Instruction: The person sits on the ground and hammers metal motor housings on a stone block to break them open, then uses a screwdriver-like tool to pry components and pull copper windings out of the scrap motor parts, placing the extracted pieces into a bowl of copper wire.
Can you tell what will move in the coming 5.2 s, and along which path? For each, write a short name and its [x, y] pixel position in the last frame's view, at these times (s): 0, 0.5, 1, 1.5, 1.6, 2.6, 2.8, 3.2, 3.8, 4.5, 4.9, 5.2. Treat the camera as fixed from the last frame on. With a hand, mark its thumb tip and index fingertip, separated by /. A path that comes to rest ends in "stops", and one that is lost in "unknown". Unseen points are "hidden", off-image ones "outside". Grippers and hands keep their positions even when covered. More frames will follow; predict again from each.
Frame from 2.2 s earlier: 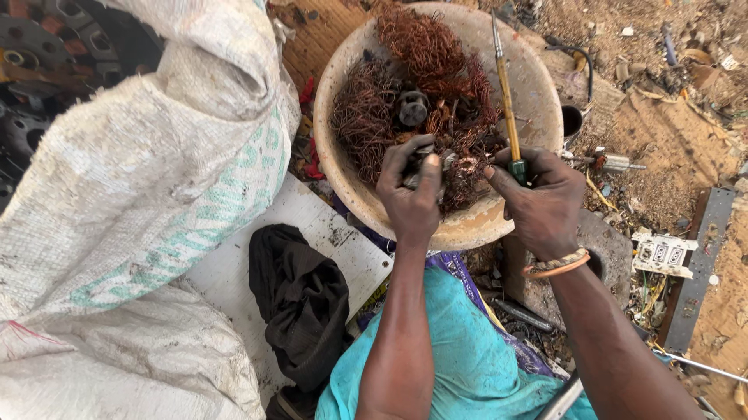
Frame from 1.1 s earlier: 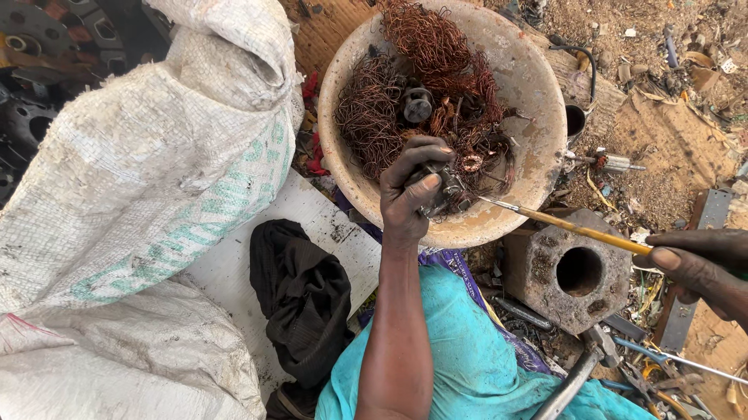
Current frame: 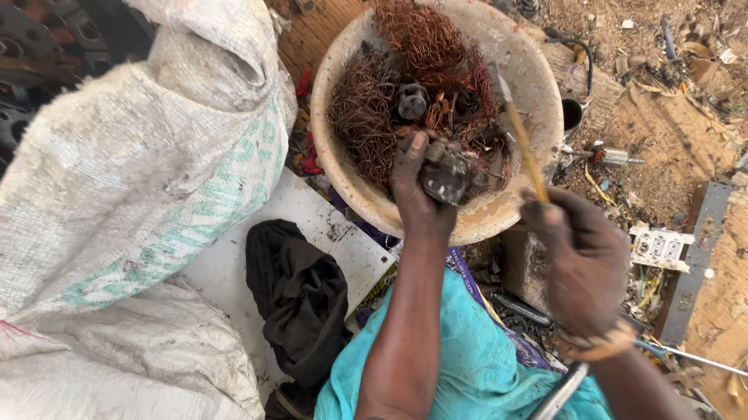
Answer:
small dark metal motor part: [446, 173] [437, 161] [421, 162] [424, 163] [424, 163] [424, 145] [411, 146] [435, 153] [436, 161] [422, 159] [416, 153] [418, 153]
green-handled screwdriver with yellow shaft: [533, 175] [516, 193] [506, 275] [507, 267] [511, 266] [482, 227] [467, 229] [479, 249] [494, 203] [474, 194] [465, 190] [473, 203]
left hand: [420, 143]/[419, 139] [394, 147]/[431, 128] [378, 146]/[406, 123] [409, 151]/[407, 129] [411, 152]/[410, 129] [443, 141]/[405, 125] [430, 139]/[394, 126] [454, 146]/[431, 124] [441, 147]/[429, 124] [432, 140]/[407, 126] stops
right hand: [544, 209]/[543, 193] [533, 244]/[532, 224] [532, 315]/[535, 293] [533, 311]/[532, 288] [537, 307]/[533, 285] [486, 264]/[487, 245] [471, 260]/[471, 240] [481, 222]/[466, 216] [467, 193]/[466, 154] [466, 173]/[465, 157] [461, 189]/[459, 173] [463, 193]/[462, 172]

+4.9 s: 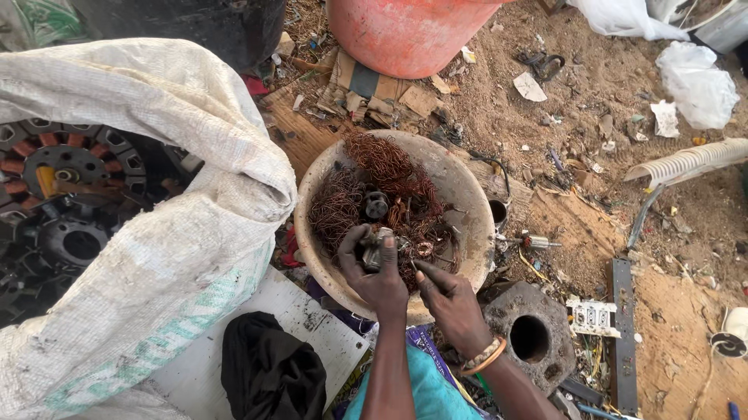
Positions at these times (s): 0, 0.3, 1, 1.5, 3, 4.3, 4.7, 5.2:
small dark metal motor part: [380, 249] [381, 249] [396, 247] [397, 254] [397, 254] [380, 259] [382, 263] [389, 262]
green-handled screwdriver with yellow shaft: [423, 278] [431, 288] [451, 316] [451, 297] hidden [504, 316] [550, 329] [471, 334]
left hand: [390, 240]/[367, 230] [388, 238]/[367, 229] [399, 235]/[390, 225] [398, 239]/[393, 230] [410, 240]/[397, 233] [352, 249]/[368, 230] [354, 251]/[372, 231] [368, 254]/[376, 234]
right hand: [419, 277]/[416, 264] [421, 280]/[419, 262] [421, 266]/[420, 258] [425, 273]/[421, 268] [436, 285]/[437, 277] [532, 267]/[488, 267] [576, 319]/[532, 307] [490, 355]/[473, 321]

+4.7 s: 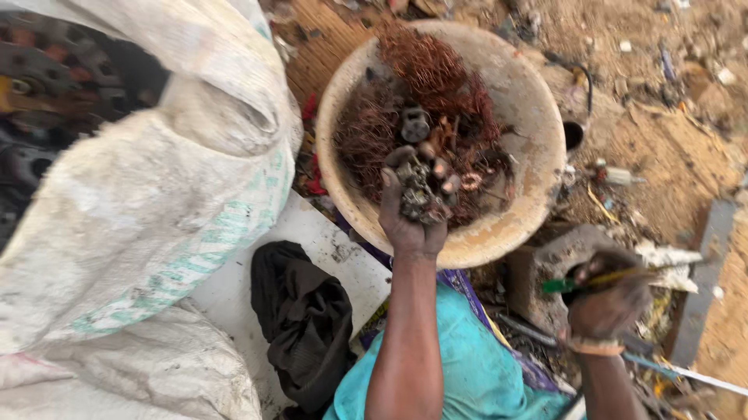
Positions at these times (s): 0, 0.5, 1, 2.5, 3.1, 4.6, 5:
small dark metal motor part: [417, 191] [426, 191] [426, 190] [431, 197] [436, 190] [475, 202] [482, 198]
green-handled screwdriver with yellow shaft: [614, 276] [516, 276] [507, 269] [496, 274] [484, 273] [526, 229] [580, 265]
left hand: [384, 177]/[407, 153] [401, 181]/[412, 156] [402, 184]/[413, 157] [398, 184]/[419, 165] [408, 179]/[415, 159] [472, 176]/[474, 165] [481, 175]/[473, 161]
right hand: [653, 269]/[595, 249] [535, 301]/[520, 262] [519, 291]/[508, 258] [505, 295]/[487, 258] [488, 293]/[481, 259] [507, 227]/[499, 202] [511, 218]/[511, 196]

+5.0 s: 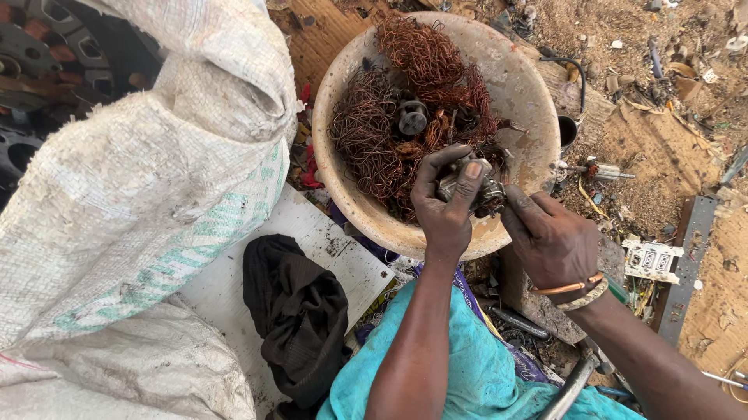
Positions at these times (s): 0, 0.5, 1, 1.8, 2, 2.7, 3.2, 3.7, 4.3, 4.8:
small dark metal motor part: [477, 190] [473, 183] [472, 183] [448, 188] [424, 184] [419, 172] [425, 172] [434, 168] [433, 171] [441, 173]
green-handled screwdriver with yellow shaft: [573, 257] [589, 244] [616, 249] [554, 279] [542, 278] [545, 261] [571, 248] [588, 276] stops
left hand: [476, 168]/[468, 153] [477, 163]/[468, 152] [496, 170]/[469, 150] [469, 167]/[436, 157] [444, 168]/[411, 159] [435, 167]/[401, 150] [404, 162]/[403, 147] [437, 164]/[412, 146] [445, 164]/[419, 147] [448, 165]/[428, 148]
right hand: [504, 211]/[504, 189] [512, 207]/[510, 183] [520, 204]/[507, 184] [486, 212]/[478, 187] [475, 212]/[466, 183] [487, 216]/[490, 189] [561, 244]/[566, 234] [458, 197]/[471, 167] [471, 191]/[481, 184] [471, 197]/[477, 188]

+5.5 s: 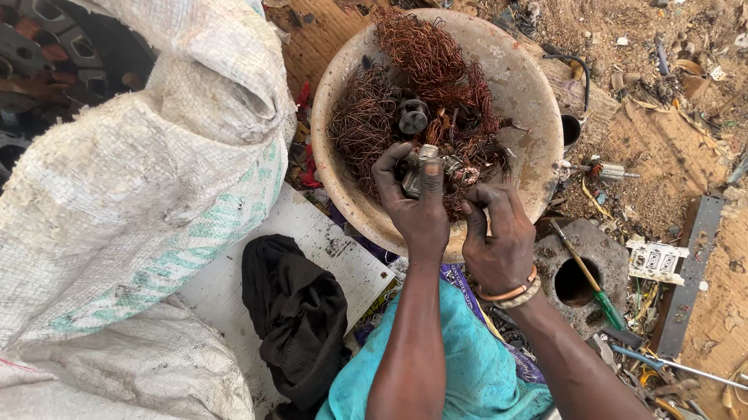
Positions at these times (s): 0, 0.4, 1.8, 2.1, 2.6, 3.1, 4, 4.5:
small dark metal motor part: [428, 173] [429, 174] [436, 174] [430, 174] [433, 172] [429, 172] [444, 170] [437, 191]
left hand: [434, 166]/[410, 149] [446, 170]/[416, 151] [461, 172]/[423, 150] [436, 170]/[414, 151] [443, 165]/[418, 150] [428, 169]/[415, 151] [420, 153]/[423, 143] [426, 166]/[424, 155]
right hand: [470, 200]/[476, 194] [477, 211]/[477, 198] [476, 203]/[474, 191] [473, 198]/[467, 189] [491, 199]/[485, 193] [512, 182]/[507, 175] [472, 202]/[494, 164] [672, 244]/[645, 224]

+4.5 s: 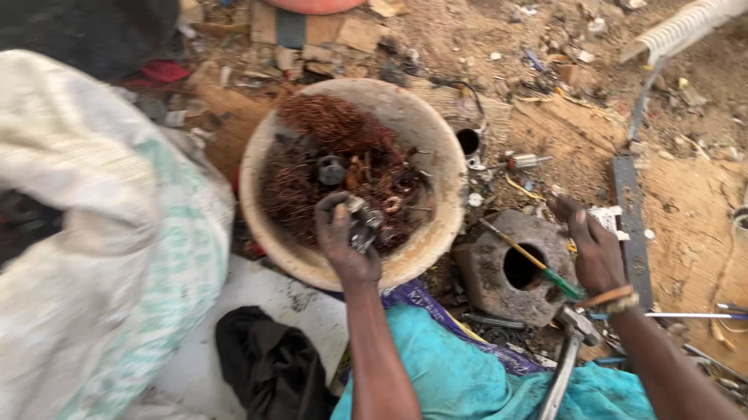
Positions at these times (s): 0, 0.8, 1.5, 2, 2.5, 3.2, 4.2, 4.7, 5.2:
small dark metal motor part: [362, 226] [385, 225] [385, 224] [383, 222] [383, 222] [380, 213] [425, 199] [420, 200] [361, 204]
green-handled screwdriver with yellow shaft: [534, 260] [534, 260] [534, 260] [534, 260] [534, 260] [522, 251] [486, 236] [475, 236] [431, 223]
left hand: [345, 209]/[343, 200] [363, 215]/[364, 203] [360, 214]/[365, 203] [357, 213]/[364, 201] [357, 209]/[366, 199] [361, 200]/[357, 190] [404, 191]/[405, 175] [414, 192]/[404, 174] [361, 201]/[342, 184]
right hand: [580, 209]/[561, 198] [477, 30]/[468, 42] [504, 28]/[515, 13] unknown

